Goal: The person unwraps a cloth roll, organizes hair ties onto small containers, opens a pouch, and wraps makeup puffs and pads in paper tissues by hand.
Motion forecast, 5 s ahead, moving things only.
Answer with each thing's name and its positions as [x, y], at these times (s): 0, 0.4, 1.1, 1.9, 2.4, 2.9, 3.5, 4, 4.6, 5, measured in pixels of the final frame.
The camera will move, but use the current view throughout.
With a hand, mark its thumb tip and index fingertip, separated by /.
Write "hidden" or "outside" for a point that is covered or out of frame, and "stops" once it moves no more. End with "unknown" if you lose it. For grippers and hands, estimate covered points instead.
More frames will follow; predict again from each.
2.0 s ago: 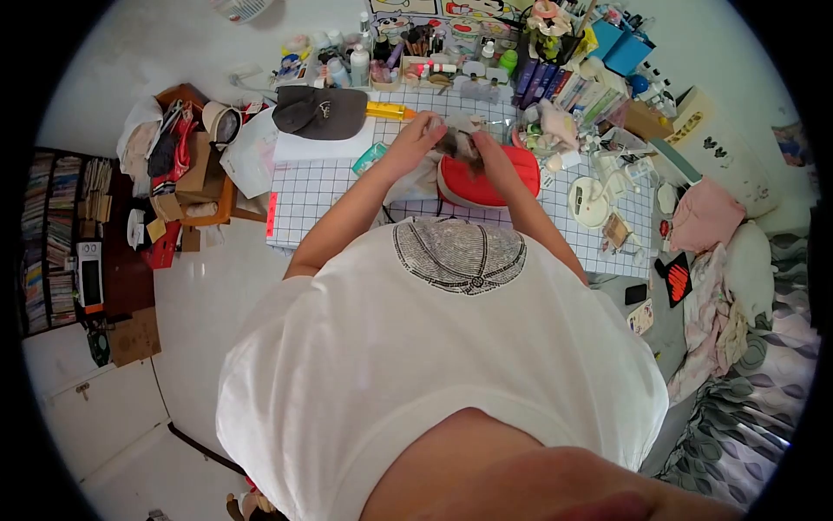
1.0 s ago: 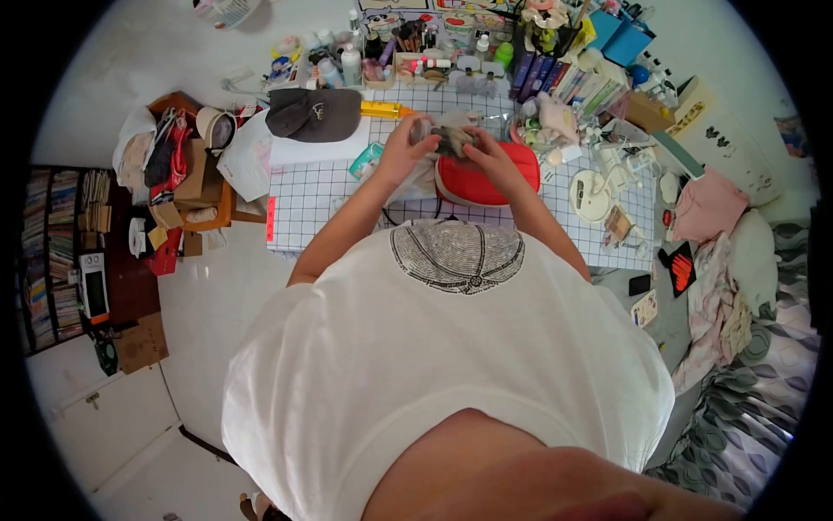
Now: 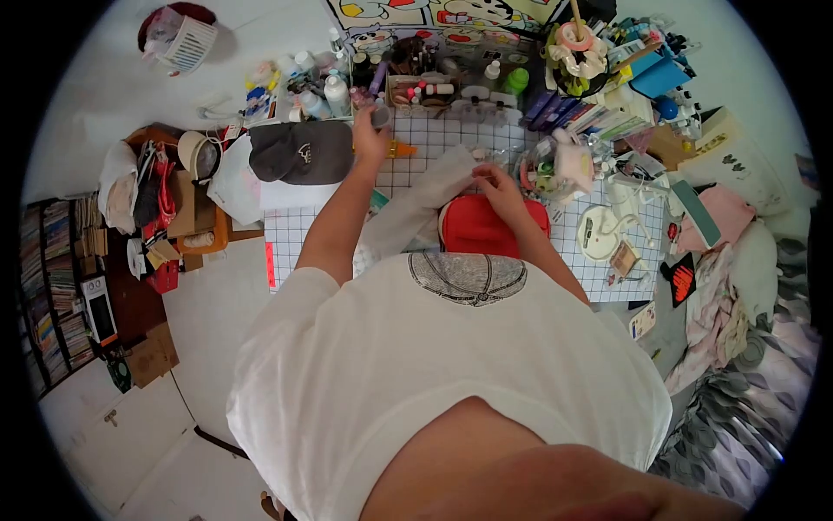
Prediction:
yellow bottle with orange cap: [400, 150] [400, 150] [390, 152] [487, 79] [485, 64] [483, 67] [475, 65] stops
red pouch: [492, 225] [492, 225] [492, 225] [492, 225] [492, 225] [492, 225] [492, 225] [493, 224] [495, 216] [472, 194]
left hand: [388, 127]/[375, 108] [383, 150]/[378, 137] [412, 160]/[413, 138] [462, 96]/[458, 72] [438, 90]/[443, 83] [443, 95]/[447, 88] [438, 142]/[441, 135] [455, 202]/[455, 194] [458, 206]/[459, 204] [406, 182]/[405, 174]
right hand: [479, 179]/[476, 171] [476, 180]/[473, 173] [470, 183]/[469, 170] [492, 90]/[508, 72] [480, 65]/[493, 49] [478, 69]/[490, 55] [493, 113]/[496, 96] [534, 217]/[541, 205] [537, 223]/[540, 212] [529, 212]/[533, 193]

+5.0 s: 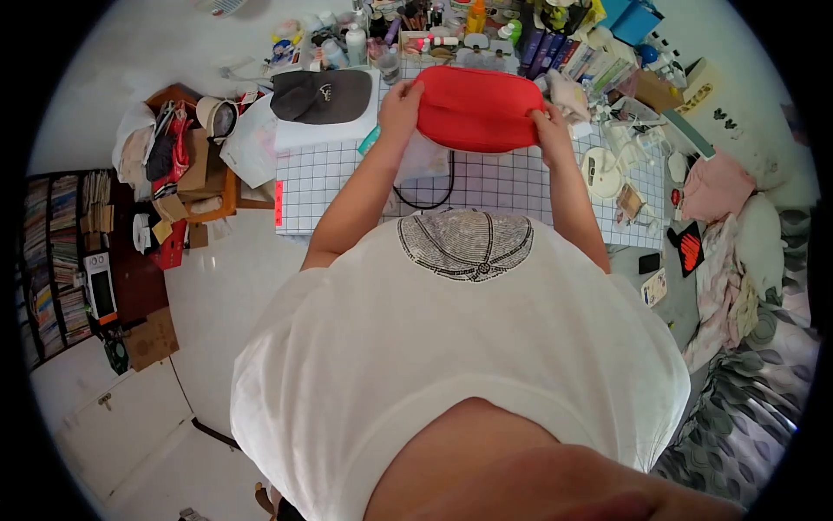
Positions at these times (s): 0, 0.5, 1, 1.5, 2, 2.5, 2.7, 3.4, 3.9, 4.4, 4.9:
red pouch: [478, 109] [356, 127] [324, 141] stops
white cloth roll: [419, 154] [419, 154] [419, 154] [419, 154] [435, 126] [446, 119] [447, 114] [465, 58] [466, 60] [463, 71] [453, 52]
left hand: [419, 84]/[417, 84] [305, 128]/[303, 126] [312, 150]/[281, 144] [352, 153]/[350, 134] [431, 143]/[423, 123] [438, 137]/[429, 118] [437, 132]/[431, 114] [464, 103]/[447, 67] [475, 108]/[455, 64] [467, 118]/[445, 73] [422, 90]/[412, 57]
right hand: [530, 110]/[532, 102] [393, 108]/[397, 97] [348, 137]/[354, 127] [445, 128]/[441, 126] [479, 150]/[475, 148] [486, 144]/[484, 142] [473, 125]/[481, 120] [443, 67]/[477, 35] [444, 74]/[482, 38] [447, 86]/[463, 51] [463, 31]/[486, 25]

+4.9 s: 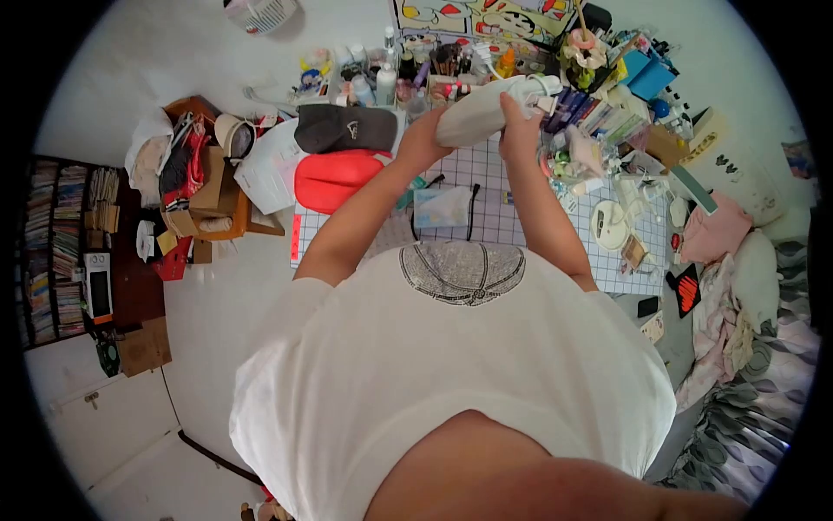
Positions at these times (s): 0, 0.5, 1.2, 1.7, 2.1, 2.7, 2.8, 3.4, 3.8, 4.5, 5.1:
white cloth roll: [488, 109] [405, 106] [374, 137] [354, 139] [362, 139] stops
tissue pack: [442, 207] [442, 207] [442, 207] [442, 207] [452, 208] [446, 209] [451, 206] [474, 138] [462, 124] stops
short black cable: [470, 224] [470, 224] [470, 224] [470, 224] [470, 224] [470, 224] [470, 224] [470, 224] [470, 224] [450, 255] [451, 244]
left hand: [455, 145]/[449, 111] [366, 114]/[363, 98] [353, 137]/[357, 121] [404, 153]/[408, 136] [443, 210]/[448, 190] [440, 200]/[440, 191] [443, 193]/[445, 185] [459, 119]/[459, 120] [450, 120]/[454, 121] [427, 199]/[426, 196] [454, 186]/[452, 188]
right hand: [503, 93]/[523, 86] [437, 102]/[449, 96] [416, 131]/[414, 130] [450, 154]/[449, 156] [483, 199]/[482, 197] [479, 206]/[483, 203] [474, 203]/[478, 196] [491, 146]/[489, 146] [477, 145]/[478, 138] [476, 212]/[485, 200] [477, 201]/[477, 200]

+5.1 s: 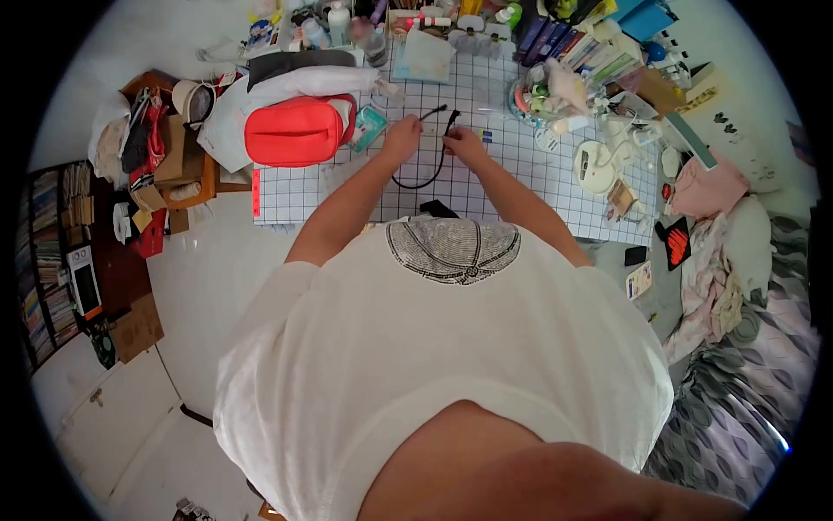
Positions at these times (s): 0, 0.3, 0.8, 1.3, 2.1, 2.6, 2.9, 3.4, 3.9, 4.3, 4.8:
short black cable: [414, 186] [447, 116] [365, 126] [301, 106] [262, 88] stops
left hand: [417, 124]/[416, 125] [441, 118]/[436, 116] [438, 111]/[441, 100] [390, 99]/[399, 88] [329, 69]/[328, 63] [369, 75]/[374, 66] [405, 114]/[410, 107] [421, 140]/[422, 135] [441, 134]/[441, 129] [470, 139]/[467, 132] [505, 154]/[501, 151]
right hand: [443, 138]/[445, 137] [440, 121]/[435, 117] [450, 98]/[444, 94] [409, 90]/[418, 72] [463, 124]/[463, 121] [503, 138]/[502, 135] [502, 150]/[500, 147] [505, 149]/[504, 140] [496, 130]/[494, 117] [499, 142]/[500, 130] [518, 167]/[520, 155]

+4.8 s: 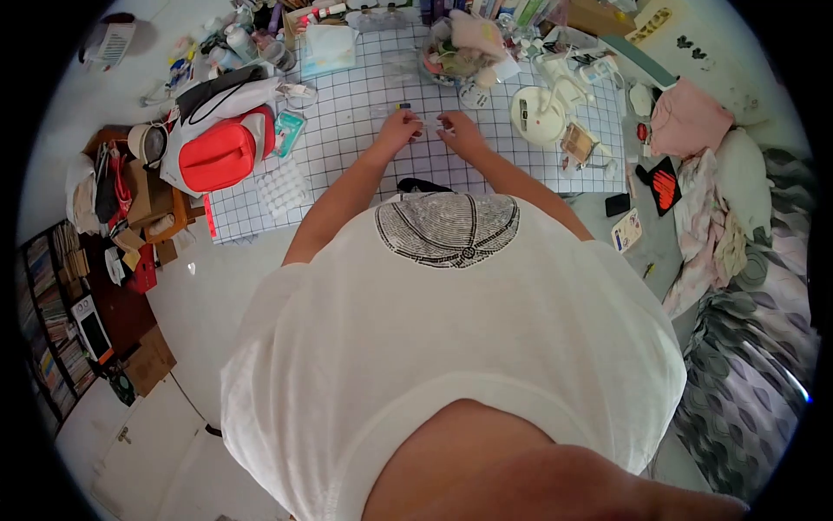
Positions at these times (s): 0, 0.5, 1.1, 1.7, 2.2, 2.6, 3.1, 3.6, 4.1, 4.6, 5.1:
small clear packet of hair accessories: [427, 128] [437, 136] [487, 136] [490, 139] [484, 135] [493, 121] [497, 117] [523, 134] [548, 143] [539, 143] [527, 137]
left hand: [421, 122]/[418, 121] [434, 134]/[428, 131] [482, 131]/[478, 128] [486, 136]/[485, 131] [480, 121]/[486, 122] [487, 109]/[487, 105] [493, 112]/[491, 107] [521, 129]/[514, 127] [549, 136]/[542, 135] [540, 136]/[533, 134] [526, 131]/[522, 129]
right hand: [440, 132]/[440, 119] [500, 152]/[501, 144] [559, 158]/[567, 160] [517, 157]/[521, 151] [492, 144]/[489, 130] [496, 122]/[496, 115] [504, 110]/[501, 108] [553, 146]/[553, 140] [598, 168]/[603, 161] [603, 169]/[612, 159] [561, 150]/[566, 132]

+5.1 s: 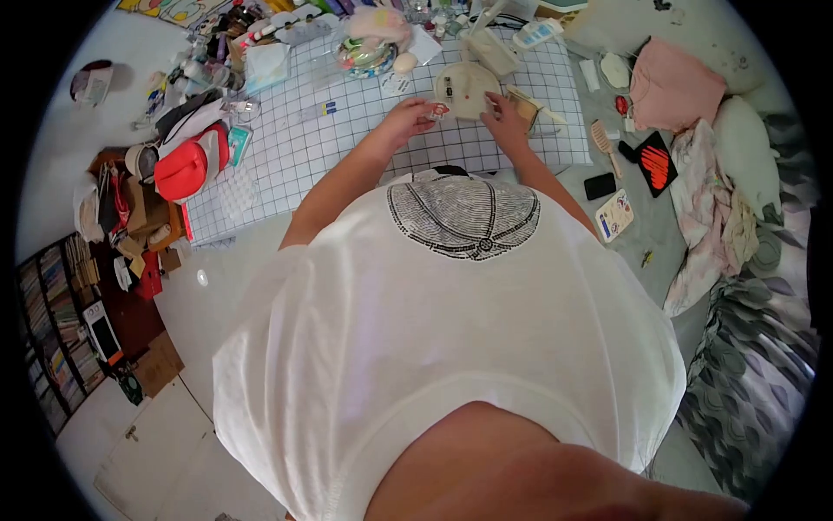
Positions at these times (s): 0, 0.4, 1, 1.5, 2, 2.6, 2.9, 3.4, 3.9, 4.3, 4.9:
small clear packet of hair accessories: [439, 111] [420, 113] [371, 100] [351, 51] [354, 42] hidden hidden hidden hidden hidden hidden
clear bowl of hair ties: [368, 55] [368, 55] [368, 55] [368, 55] [364, 52] [365, 48] [356, 53] [360, 57] [373, 58] [371, 60] [303, 53]
pink plush item: [380, 26] [380, 26] [380, 26] [380, 26] [383, 18] [387, 18] [357, 36] [371, 44] [389, 44] [387, 45] [311, 41]
clear plastic bag: [324, 69] [324, 69] [324, 69] [324, 69] [324, 69] [324, 69] [324, 69] [324, 69] [324, 69] [309, 102] [301, 100]
left hand: [434, 104]/[434, 103] [403, 97]/[416, 101] [350, 95]/[357, 91] [342, 61]/[341, 54] [344, 52]/[345, 46] [339, 45]/[340, 45] [328, 45]/[332, 40] [326, 78]/[322, 63] [317, 89]/[320, 87] [296, 117]/[295, 109] [280, 60]/[280, 52]
right hand: [482, 118]/[488, 98] [429, 126]/[413, 103] [376, 103]/[373, 87] [365, 49]/[355, 32] [374, 54]/[361, 40] [394, 9]/outside [367, 44]/[355, 31] [374, 33]/[381, 28] [379, 38]/[390, 38] [378, 35]/[381, 34] [304, 31]/[313, 29]

